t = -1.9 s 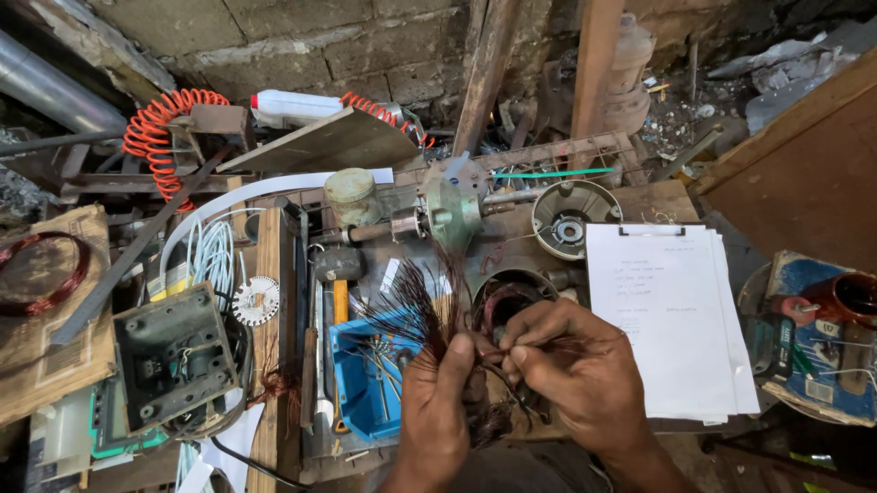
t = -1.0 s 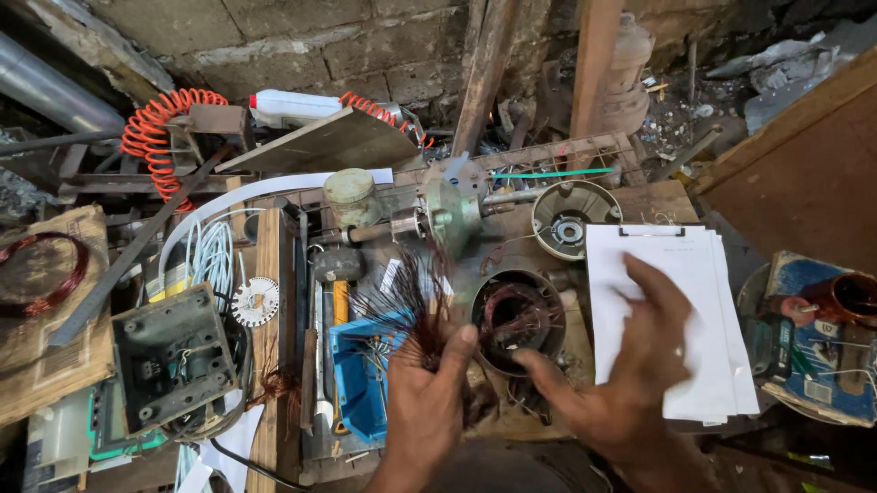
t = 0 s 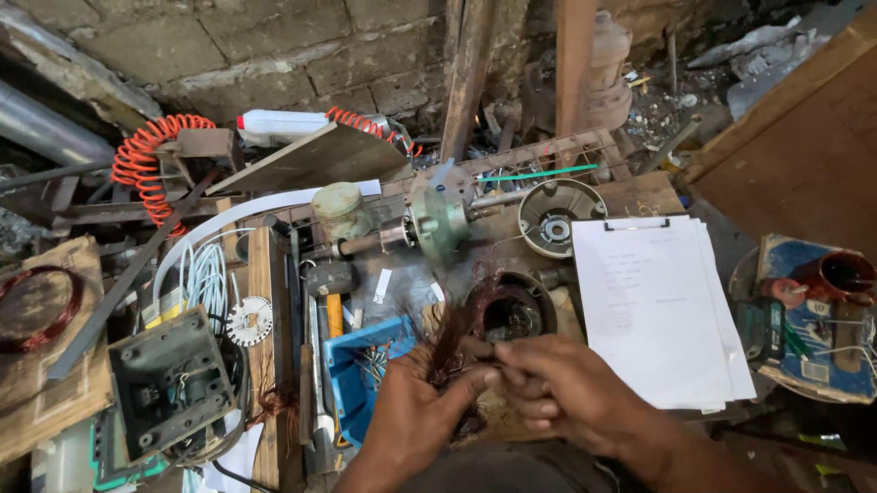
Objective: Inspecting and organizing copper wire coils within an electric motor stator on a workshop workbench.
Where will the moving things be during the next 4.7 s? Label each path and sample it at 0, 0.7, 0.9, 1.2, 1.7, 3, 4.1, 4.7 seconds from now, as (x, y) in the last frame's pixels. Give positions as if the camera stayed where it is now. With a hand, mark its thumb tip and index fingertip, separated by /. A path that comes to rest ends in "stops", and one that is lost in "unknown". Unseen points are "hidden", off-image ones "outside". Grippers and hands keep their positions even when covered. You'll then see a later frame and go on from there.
bundle of cut copper wire strands: (441, 362) (431, 358) (433, 357) (435, 358) (418, 359) (453, 350) (468, 347) (447, 349)
left hand: (484, 374)/(486, 363) (472, 365)/(474, 358) (473, 363)/(474, 362) (472, 362)/(470, 364) (456, 365)/(453, 373) (476, 372)/(496, 373) (487, 366)/(495, 369) (469, 361)/(474, 342)
right hand: (507, 353)/(517, 388) (504, 374)/(510, 381) (501, 373)/(513, 381) (501, 361)/(503, 391) (496, 378)/(502, 374) (542, 301)/(543, 281) (541, 290)/(545, 273) (512, 314)/(512, 302)

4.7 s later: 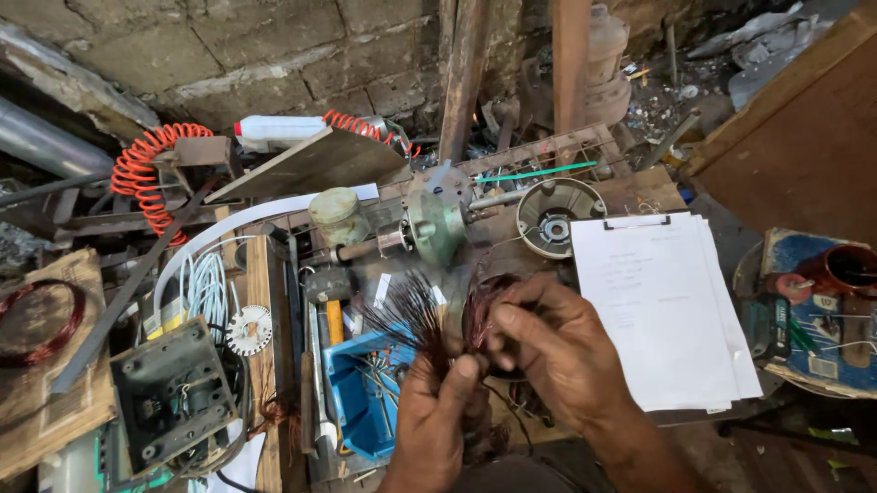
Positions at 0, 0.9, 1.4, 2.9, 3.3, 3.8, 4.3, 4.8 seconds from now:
right hand: (509, 319)/(508, 306) (494, 340)/(496, 328) (501, 344)/(511, 329) (496, 342)/(503, 327) (487, 341)/(486, 330) (490, 337)/(491, 330) (492, 348)/(491, 328) (483, 346)/(484, 339)

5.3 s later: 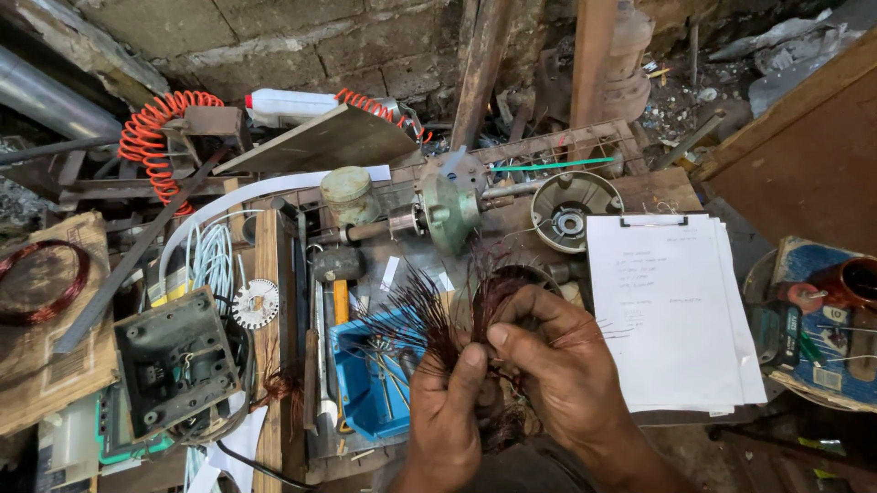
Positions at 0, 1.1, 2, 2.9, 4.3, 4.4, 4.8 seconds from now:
bundle of cut copper wire strands: (451, 349) (442, 344) (446, 345) (430, 340) (434, 356) (440, 354) (418, 342)
left hand: (474, 356)/(486, 356) (464, 348)/(475, 352) (469, 351)/(482, 357) (467, 338)/(478, 328) (471, 371)/(470, 367) (472, 374)/(475, 365) (450, 349)/(453, 364)
right hand: (497, 339)/(500, 333) (507, 346)/(514, 337) (498, 333)/(495, 328) (501, 353)/(489, 335) (506, 364)/(514, 377) (503, 356)/(515, 386) (500, 365)/(502, 371)

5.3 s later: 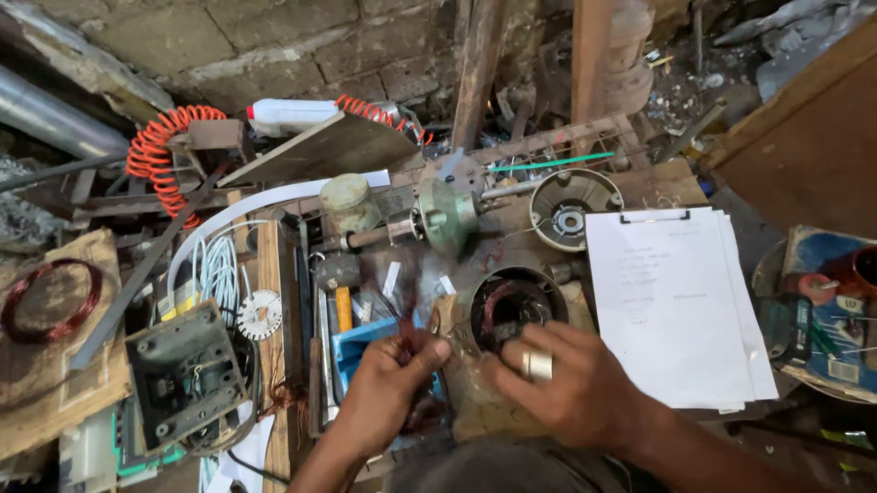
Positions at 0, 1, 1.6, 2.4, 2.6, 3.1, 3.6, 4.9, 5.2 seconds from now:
bundle of cut copper wire strands: (408, 345) (446, 366) (441, 332) (440, 342) stops
left hand: (441, 351)/(444, 365) (471, 410)/(477, 399) (462, 340)/(478, 337) (460, 347)/(472, 340) (461, 346)/(471, 348) (459, 345)/(477, 351) (457, 348)/(464, 338) (457, 348)/(479, 365) (454, 346)/(477, 361)
right hand: (492, 379)/(486, 359) (464, 282)/(471, 290) (482, 328)/(475, 311) (484, 330)/(491, 337) (483, 330)/(489, 336) (491, 320)/(489, 315) (482, 326)/(482, 315) (478, 331)/(481, 328) (480, 335)/(485, 329)

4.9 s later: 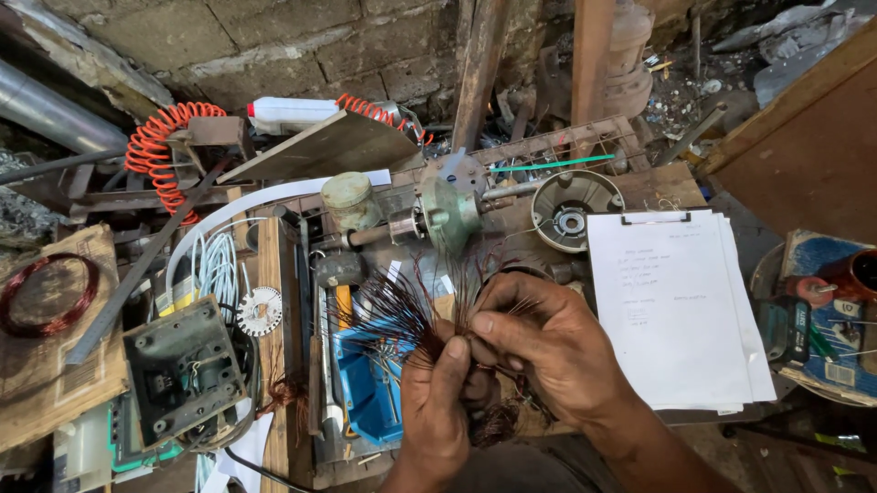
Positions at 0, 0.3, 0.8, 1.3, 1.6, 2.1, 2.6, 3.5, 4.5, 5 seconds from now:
left hand: (458, 344)/(480, 362) (456, 342)/(478, 357) (464, 343)/(482, 360) (460, 341)/(478, 357) (470, 345)/(489, 364) (461, 347)/(482, 367) (464, 361)/(477, 353) (466, 350)/(484, 342) (447, 338)/(456, 333) (475, 350)/(486, 349)
right hand: (481, 326)/(484, 324) (483, 331)/(488, 325) (479, 325)/(478, 306) (487, 327)/(494, 321) (485, 330)/(482, 312) (477, 334)/(477, 328) (476, 336)/(475, 336) (490, 312)/(489, 308) (511, 316)/(524, 308) (522, 319)/(539, 310)

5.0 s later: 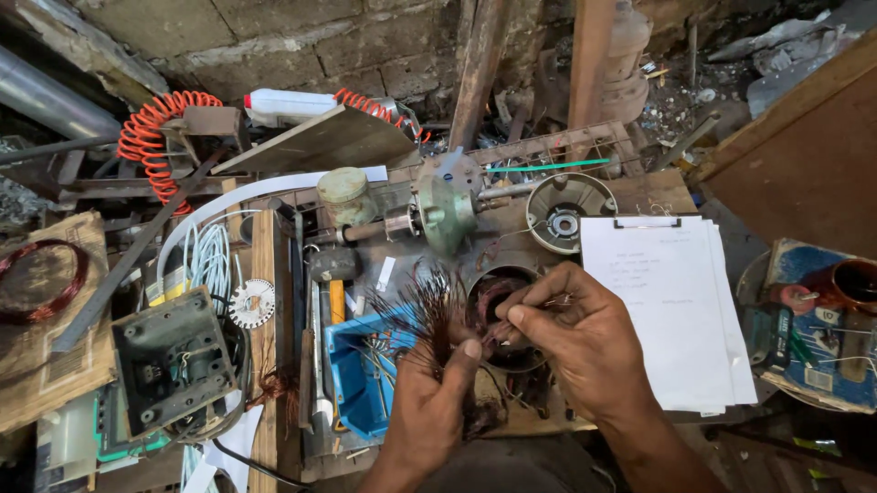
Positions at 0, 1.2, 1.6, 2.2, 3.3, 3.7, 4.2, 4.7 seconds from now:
bundle of cut copper wire strands: (441, 349) (477, 347) (477, 346) (465, 350) (463, 362) (563, 359) (562, 336) (554, 350)
left hand: (471, 348)/(481, 348) (511, 368)/(506, 373) (508, 362)/(499, 379) (493, 370)/(493, 373) (500, 372)/(507, 350) (600, 401)/(610, 420) (574, 351)/(606, 370) (571, 358)/(587, 387)
right hand: (519, 319)/(536, 310) (542, 372)/(529, 389) (548, 376)/(552, 370) (520, 376)/(537, 389) (535, 302)/(536, 313) (544, 311)/(538, 301) (644, 312)/(623, 291) (592, 338)/(584, 332)

